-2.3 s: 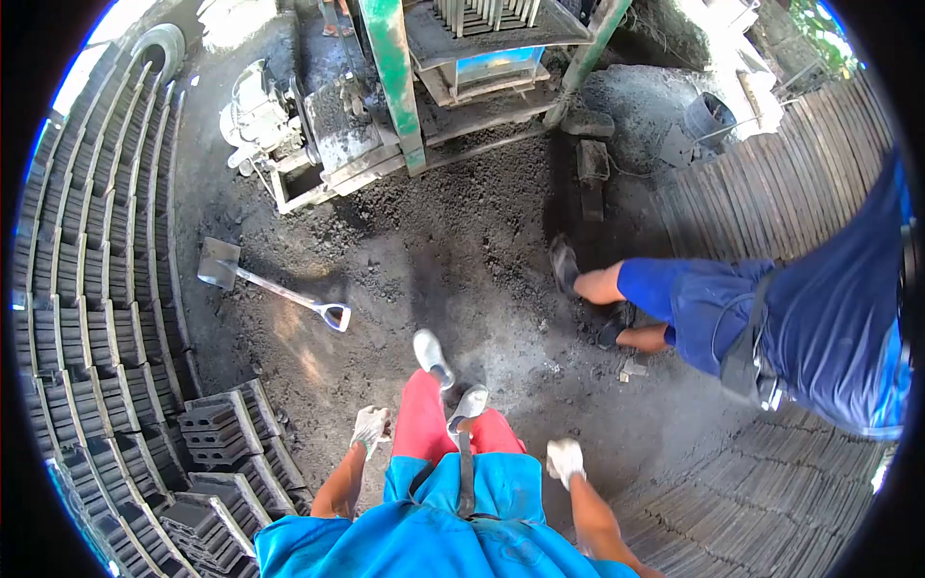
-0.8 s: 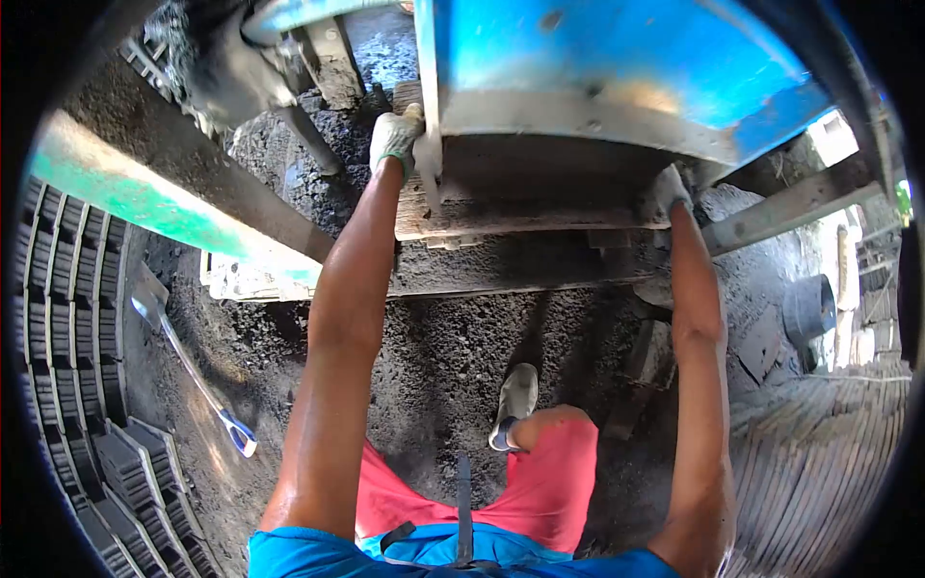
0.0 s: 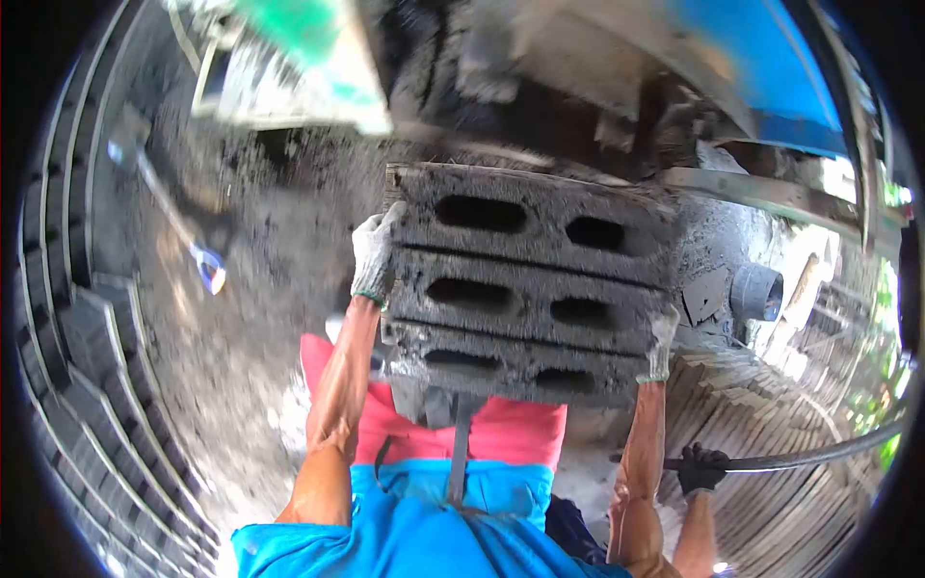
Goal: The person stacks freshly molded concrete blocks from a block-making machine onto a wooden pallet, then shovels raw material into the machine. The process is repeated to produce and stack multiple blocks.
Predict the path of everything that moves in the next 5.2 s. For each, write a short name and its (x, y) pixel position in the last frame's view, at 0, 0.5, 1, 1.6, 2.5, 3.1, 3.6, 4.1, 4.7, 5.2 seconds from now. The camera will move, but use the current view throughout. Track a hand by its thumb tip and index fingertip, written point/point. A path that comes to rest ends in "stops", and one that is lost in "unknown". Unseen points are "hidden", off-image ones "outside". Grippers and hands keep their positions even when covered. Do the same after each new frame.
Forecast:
wooden board with three hollow concrete blocks: (528, 289) outside outside outside outside outside outside outside outside outside
left hand: (390, 205)/(397, 217) outside outside outside outside outside outside outside outside outside
right hand: (621, 292)/(622, 290) (304, 540)/(312, 525) (173, 565)/(172, 559) outside outside outside outside outside outside outside

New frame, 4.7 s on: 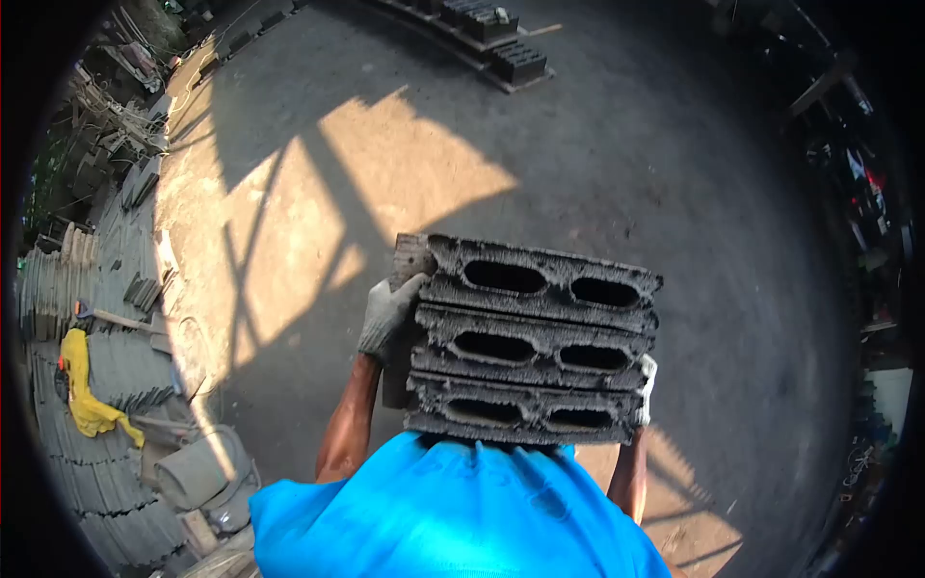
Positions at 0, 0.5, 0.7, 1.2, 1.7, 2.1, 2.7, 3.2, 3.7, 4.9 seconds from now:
wooden board with three hollow concrete blocks: (532, 341) (574, 112) (574, 65) (554, 9) (552, 13) (541, 36) (535, 57) (532, 66) (531, 54) (531, 54)
small wooden hand float: (502, 16) (502, 16) (502, 16) (502, 16) (502, 16) (502, 16) (502, 16) (502, 16) (502, 16) (545, 20)
left hand: (422, 277)/(422, 284) (505, 55)/(503, 65) (513, 24)/(511, 30) outside (514, 4)/(514, 9) (506, 34)/(507, 38) (500, 50)/(502, 52) (497, 61)/(497, 63) (488, 38)/(488, 39) (502, 58)/(504, 61)
right hand: (627, 364)/(628, 363) (634, 157)/(633, 159) (623, 93)/(623, 96) (597, 26)/(596, 28) (575, 13)/(575, 15) (561, 27)/(560, 31) (559, 52)/(559, 55) (556, 61)/(556, 61) (518, 8)/(522, 12) (541, 24)/(546, 24)

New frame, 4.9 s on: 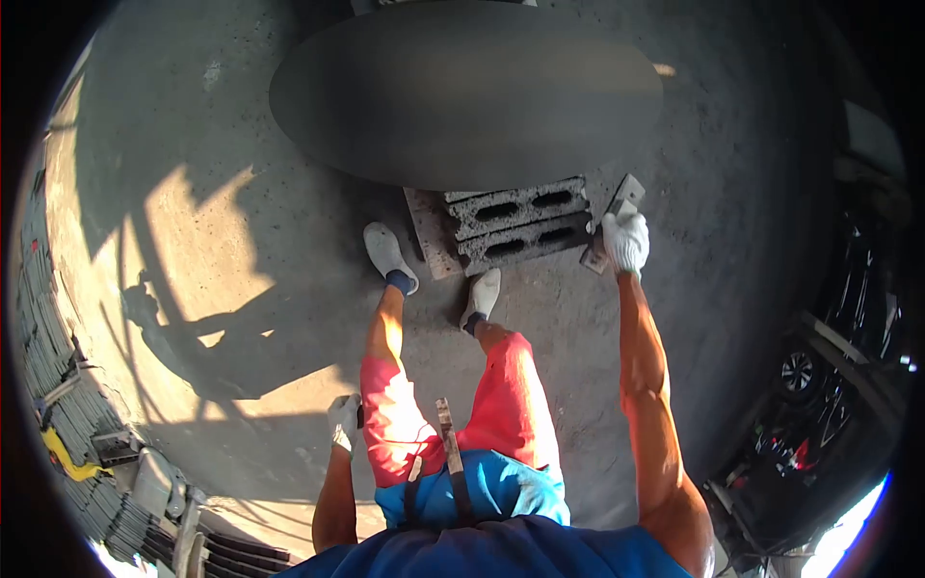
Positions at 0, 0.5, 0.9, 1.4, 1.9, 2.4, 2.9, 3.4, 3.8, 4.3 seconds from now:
small wooden hand float: (614, 221) (537, 424) (462, 567) hidden hidden hidden hidden hidden hidden hidden
left hand: (354, 388)/(359, 393) (419, 511)/(421, 508) (388, 562)/(396, 565) outside outside outside outside (239, 577)/(239, 576) (207, 566)/(207, 565) (185, 552)/(186, 551)
right hand: (594, 204)/(611, 209) (502, 417)/(525, 397) (425, 532)/(437, 532) (268, 550)/(269, 553) outside outside outside (210, 568)/(209, 566) (195, 555)/(195, 555) (164, 544)/(163, 543)

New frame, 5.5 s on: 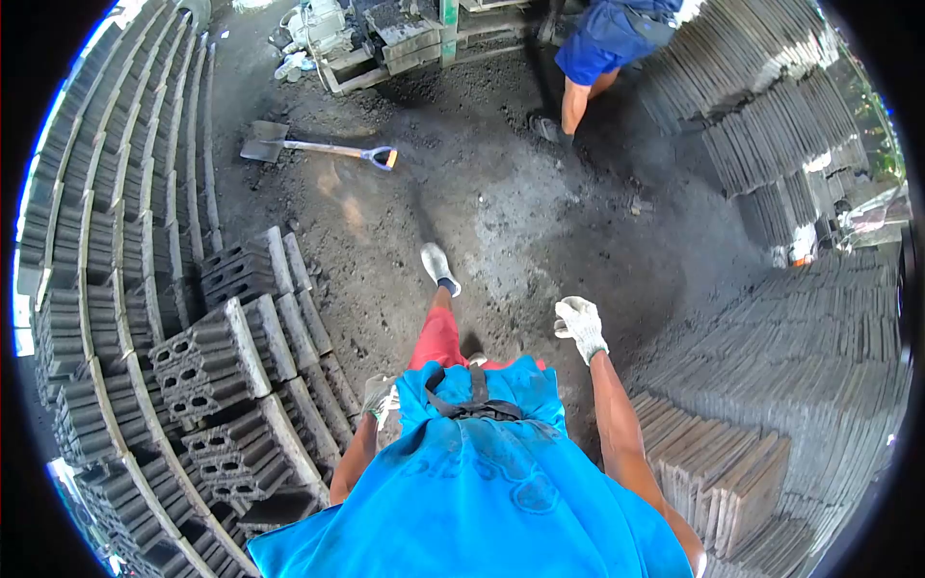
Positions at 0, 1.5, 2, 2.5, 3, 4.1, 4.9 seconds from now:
left hand: (396, 379)/(396, 384) (437, 106)/(436, 111) (468, 103)/(465, 108) (466, 91)/(466, 92) (427, 59)/(425, 62) (447, 29)/(443, 30) (500, 92)/(499, 95)
right hand: (558, 307)/(558, 305) (583, 173)/(583, 179) (601, 152)/(599, 158) (596, 111)/(596, 118) (569, 80)/(569, 85) (569, 45)/(571, 51) (615, 190)/(615, 195)

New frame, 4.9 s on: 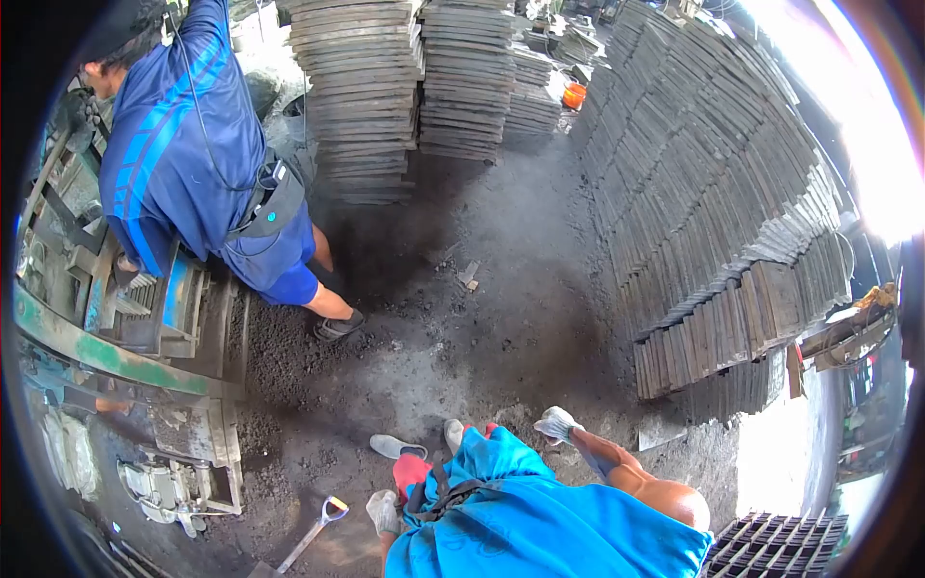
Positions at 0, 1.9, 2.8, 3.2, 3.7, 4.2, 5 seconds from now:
wooden board with three hollow concrete blocks: hidden hidden (197, 311) (198, 311) (245, 322) (317, 404) (663, 542)
left hand: (387, 493)/(390, 494) (209, 377)/(216, 381) (169, 354)/(174, 356) (182, 359)/(184, 363) (237, 378)/(245, 376) (389, 487)/(396, 477) (713, 480)/(704, 478)
right hand: (539, 431)/(544, 433) (304, 327)/(307, 325) (189, 261)/(189, 259) (192, 263)/(192, 261) (250, 223)/(253, 222) (267, 355)/(269, 355) outside

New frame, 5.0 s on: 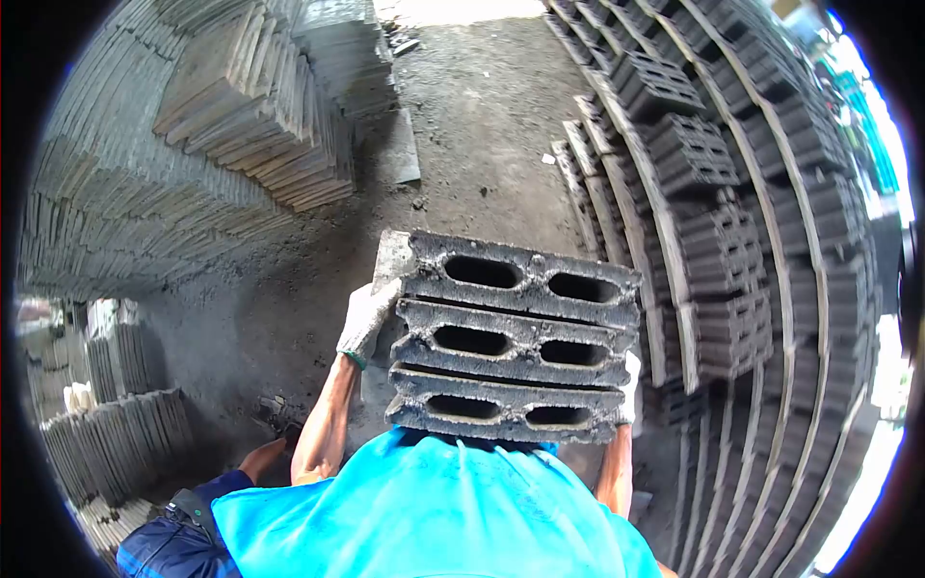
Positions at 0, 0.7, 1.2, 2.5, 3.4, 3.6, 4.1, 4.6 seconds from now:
wooden board with three hollow concrete blocks: (509, 340) outside outside outside outside outside outside outside
left hand: (400, 283)/(401, 291) outside outside outside outside outside outside outside
right hand: (630, 352)/(626, 346) (582, 11)/(580, 15) outside outside outside outside outside outside

